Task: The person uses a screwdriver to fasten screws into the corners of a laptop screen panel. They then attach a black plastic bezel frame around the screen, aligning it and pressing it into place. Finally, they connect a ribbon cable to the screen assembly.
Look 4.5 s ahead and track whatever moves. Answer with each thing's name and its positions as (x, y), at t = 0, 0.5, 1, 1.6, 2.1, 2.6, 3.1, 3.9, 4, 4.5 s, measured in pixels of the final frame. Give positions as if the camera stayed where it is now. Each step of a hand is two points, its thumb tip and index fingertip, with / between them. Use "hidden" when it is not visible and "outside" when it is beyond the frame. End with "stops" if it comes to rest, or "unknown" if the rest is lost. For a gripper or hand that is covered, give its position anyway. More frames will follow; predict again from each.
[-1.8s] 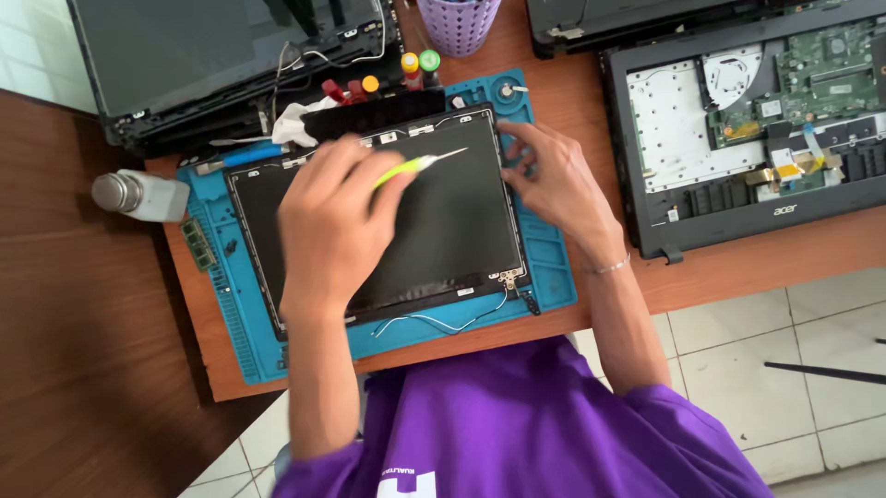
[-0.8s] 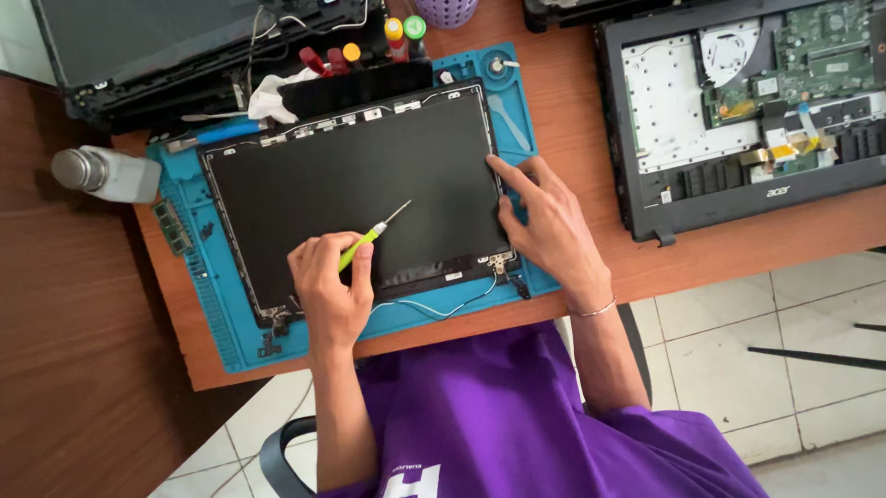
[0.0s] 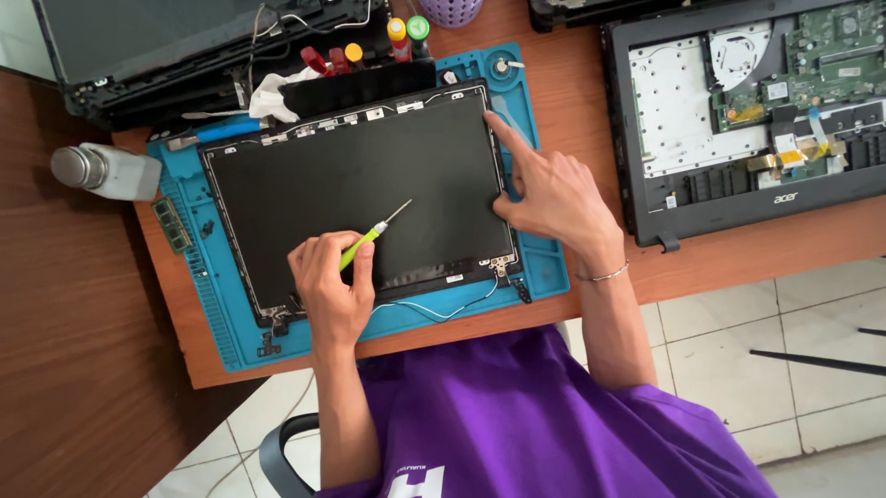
lime green screwdriver: (371, 235) (371, 235) (373, 239) (375, 246) (379, 254) (293, 304) (214, 317) (201, 299) (203, 298) (175, 254)
left hand: (370, 240)/(361, 245) (371, 240)/(360, 246) (373, 244)/(363, 250) (374, 252)/(367, 250) (378, 259)/(368, 258) (295, 311)/(284, 312) (219, 327)/(206, 318) (206, 310)/(194, 301) (208, 309)/(196, 300) (179, 267)/(164, 255)
right hand: (507, 205)/(494, 109) (507, 203)/(498, 166) (515, 241)/(501, 198) (510, 261)/(503, 196) (509, 258)/(510, 191) (434, 268)/(412, 222) (287, 278)/(254, 250) (263, 258)/(238, 238) stops

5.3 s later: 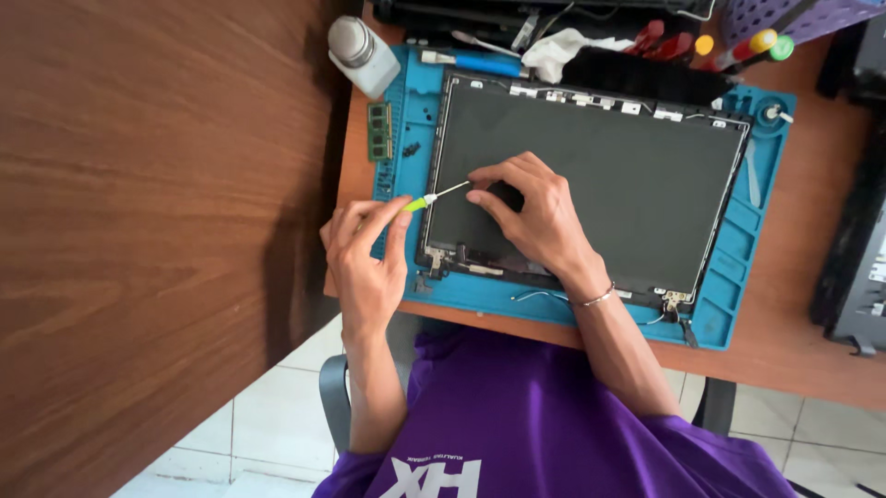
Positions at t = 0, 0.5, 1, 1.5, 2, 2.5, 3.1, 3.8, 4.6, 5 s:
lime green screwdriver: (419, 203) (421, 216) (452, 243) (553, 258) (594, 265) (615, 272) (644, 274) (701, 276) (709, 273) (690, 299)
tiny screw: (469, 181) (468, 197) (507, 231) (606, 261) (644, 268) (660, 278) (686, 273) (737, 267) (757, 266) hidden
left hand: (409, 213)/(409, 198) (413, 225)/(411, 212) (444, 252)/(444, 235) (540, 264)/(546, 246) (581, 269)/(586, 253) (601, 274)/(608, 258) (627, 278)/(639, 259) (685, 283)/(702, 265) (692, 278)/(705, 263) (679, 301)/(684, 295)
right hand: (472, 195)/(477, 177) (473, 199)/(471, 186) (508, 238)/(510, 222) (602, 264)/(608, 252) (636, 276)/(643, 262) (650, 282)/(657, 269) (678, 278)/(683, 260) (728, 271)/(739, 256) (720, 277)/(748, 245) (716, 299)/(739, 268)

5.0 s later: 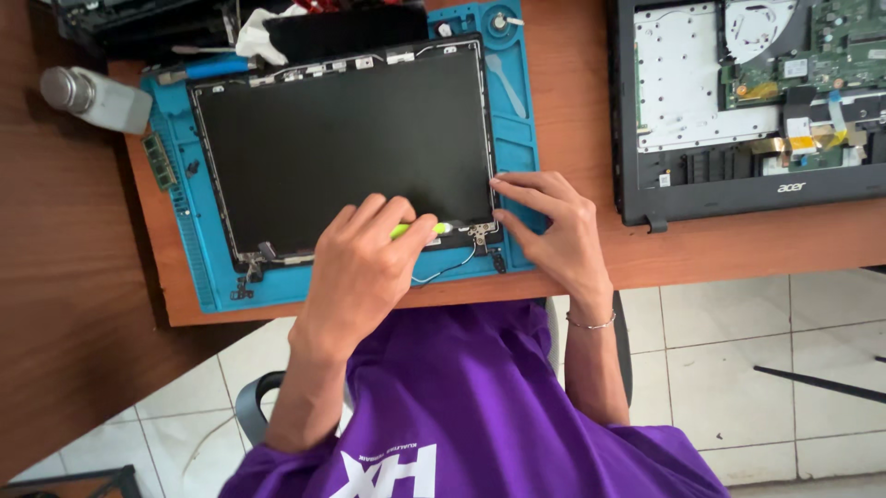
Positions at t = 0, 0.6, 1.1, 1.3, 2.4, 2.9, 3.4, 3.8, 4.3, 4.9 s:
left hand: (425, 234)/(426, 227) (439, 238)/(445, 227) (458, 226)/(451, 230) (490, 242)/(488, 233) (470, 235)/(470, 224) (474, 223)/(478, 207) (476, 239)/(478, 228) (493, 238)/(489, 226) (482, 237)/(482, 228) (478, 239)/(475, 234)
right hand: (497, 213)/(494, 179) (492, 223)/(487, 195) (496, 227)/(491, 197) (505, 226)/(494, 197) (501, 220)/(499, 196) (504, 220)/(498, 189) (508, 221)/(500, 196) stops

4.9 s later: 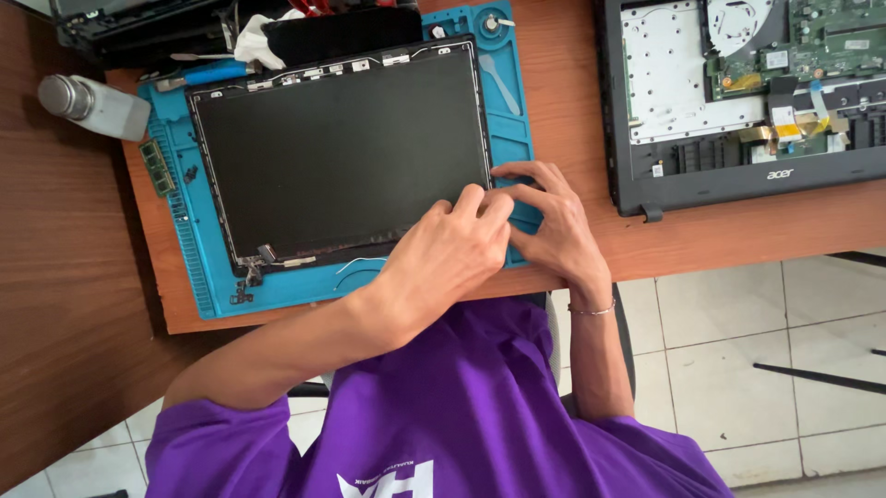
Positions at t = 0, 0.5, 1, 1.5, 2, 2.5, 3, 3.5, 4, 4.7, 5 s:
lime green screwdriver: hidden hidden hidden hidden (304, 261) (183, 278) (139, 228) (131, 196) (137, 215) (179, 247) (212, 244)
tiny screw: hidden hidden hidden hidden hidden hidden hidden (148, 158) (158, 171) (228, 206) (268, 207)
left hand: (473, 235)/(470, 229) (472, 231)/(472, 220) (478, 234)/(478, 224) (444, 228)/(451, 220) (293, 270)/(288, 264) (181, 291)/(173, 284) (134, 239)/(132, 232) (124, 206)/(123, 200) (121, 226)/(128, 220) (154, 256)/(166, 250) (191, 253)/(199, 244)
right hand: (501, 223)/(491, 197) (497, 223)/(494, 197) (497, 224)/(494, 197) (497, 225)/(490, 197) (449, 224)/(437, 193) (281, 248)/(262, 227) (209, 193)/(190, 165) (214, 192)/(189, 166) (214, 190)/(187, 162) (246, 214)/(234, 197) (283, 212)/(266, 198)

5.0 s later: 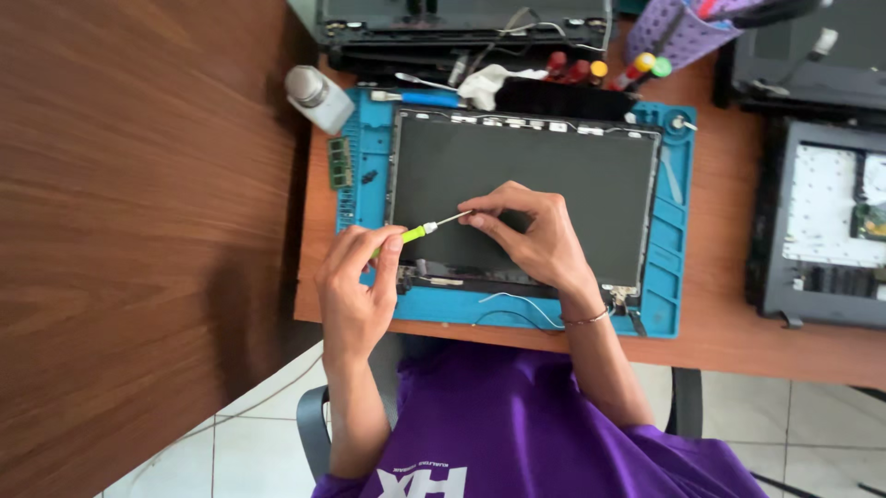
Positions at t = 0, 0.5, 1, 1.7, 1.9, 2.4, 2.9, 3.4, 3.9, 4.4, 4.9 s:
lime green screwdriver: (415, 232) (470, 244) (525, 243) (615, 277) (609, 276) (611, 271) hidden hidden hidden hidden hidden
tiny screw: (469, 212) (520, 233) (563, 240) hidden hidden hidden hidden hidden hidden hidden hidden
left hand: (397, 235)/(401, 230) (457, 247)/(454, 236) (512, 246)/(519, 232) (617, 283)/(598, 284) (624, 290)/(601, 286) (609, 283)/(609, 285) (628, 297)/(607, 274) (612, 281)/(621, 274) (614, 278)/(615, 272) (628, 297)/(616, 270) (619, 277)/(602, 269)
right hand: (473, 219)/(464, 203) (522, 237)/(512, 214) (563, 241)/(553, 222) (640, 267)/(641, 231) (632, 276)/(637, 241) (625, 279)/(633, 245) stops

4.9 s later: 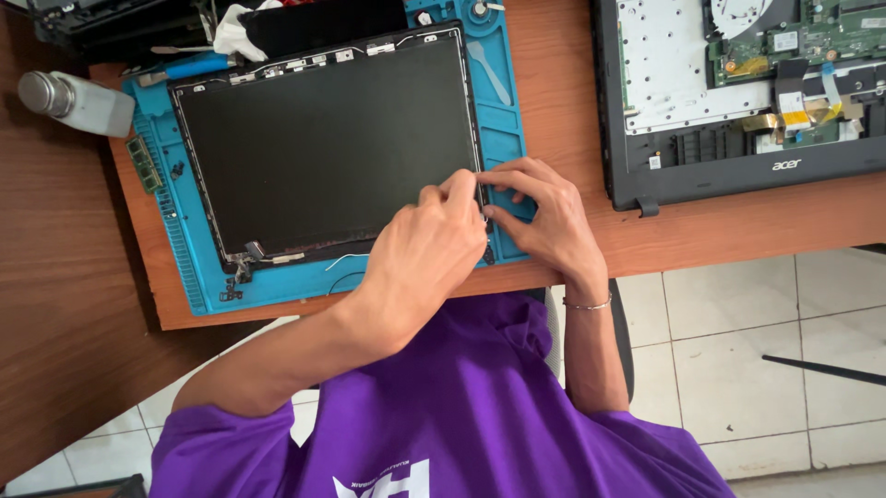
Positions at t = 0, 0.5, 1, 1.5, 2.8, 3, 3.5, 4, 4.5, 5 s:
left hand: (464, 214)/(444, 211) (455, 225)/(454, 213) (454, 220)/(447, 209) (452, 223)/(445, 218) (455, 228)/(451, 220) (464, 221)/(459, 209) (461, 218)/(455, 212) (464, 213)/(461, 209) (468, 214)/(462, 206) (455, 217)/(451, 211)

